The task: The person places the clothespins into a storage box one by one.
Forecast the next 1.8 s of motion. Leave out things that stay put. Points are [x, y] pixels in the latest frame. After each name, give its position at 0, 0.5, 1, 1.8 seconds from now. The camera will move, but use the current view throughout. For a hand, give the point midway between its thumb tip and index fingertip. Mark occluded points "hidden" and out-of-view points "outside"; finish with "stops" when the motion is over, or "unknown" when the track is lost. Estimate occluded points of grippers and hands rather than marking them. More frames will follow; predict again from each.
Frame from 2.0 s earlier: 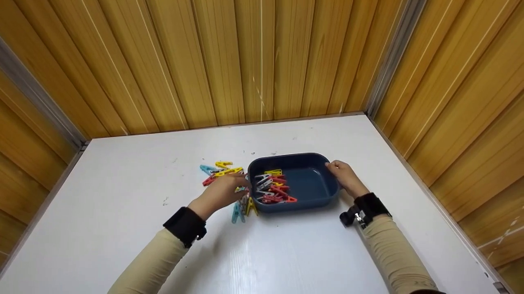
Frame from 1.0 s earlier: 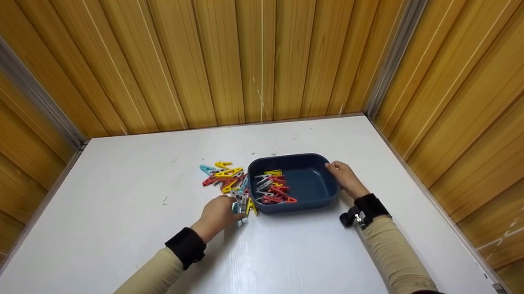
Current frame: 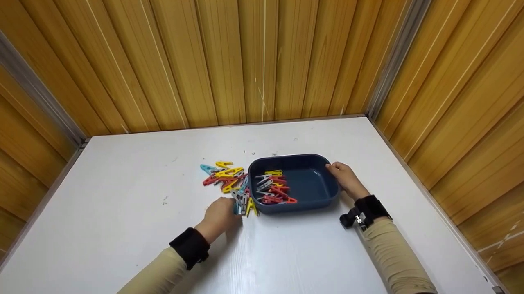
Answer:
light blue clothespin: [237, 207] [232, 207] [222, 186] [262, 162]
left hand: [242, 216] [235, 216] [228, 194] [265, 165]

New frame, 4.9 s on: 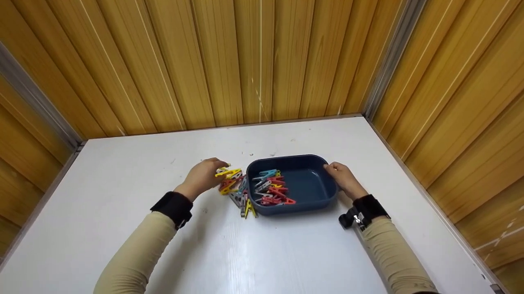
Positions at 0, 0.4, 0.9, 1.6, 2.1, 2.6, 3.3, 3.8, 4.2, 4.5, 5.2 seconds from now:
red clothespin: hidden [210, 181] [210, 181] [209, 180] [208, 179] [205, 177] [226, 165] [259, 170] [267, 179] [268, 183] [269, 184]
left hand: [231, 176] [215, 179] [211, 183] [212, 184] [211, 182] [205, 180] [232, 170] [264, 176] [270, 182] [273, 184] [274, 187]

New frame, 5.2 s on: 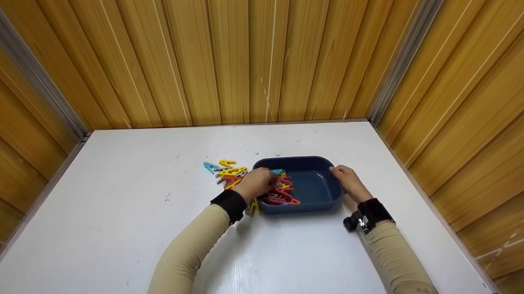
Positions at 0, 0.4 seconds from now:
left hand: [279, 186] [272, 173]

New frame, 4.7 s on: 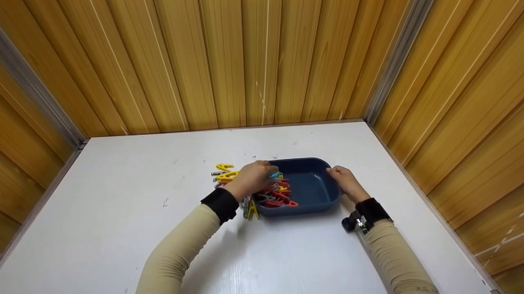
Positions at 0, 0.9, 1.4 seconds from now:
left hand: [280, 177] [283, 188] [282, 189]

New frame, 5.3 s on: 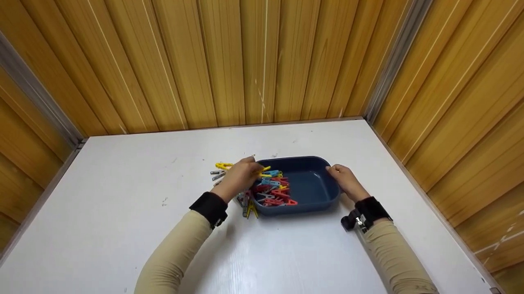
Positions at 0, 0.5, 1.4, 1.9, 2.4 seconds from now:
yellow clothespin: [264, 172] [273, 191] stops
left hand: [266, 175] [273, 190] [275, 192] stops

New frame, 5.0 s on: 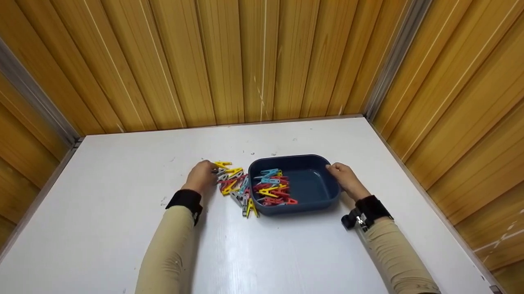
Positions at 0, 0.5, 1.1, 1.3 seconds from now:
gray clothespin: [217, 170] [216, 168] [227, 158] [238, 159]
left hand: [220, 176] [218, 173] [231, 162] [241, 162]

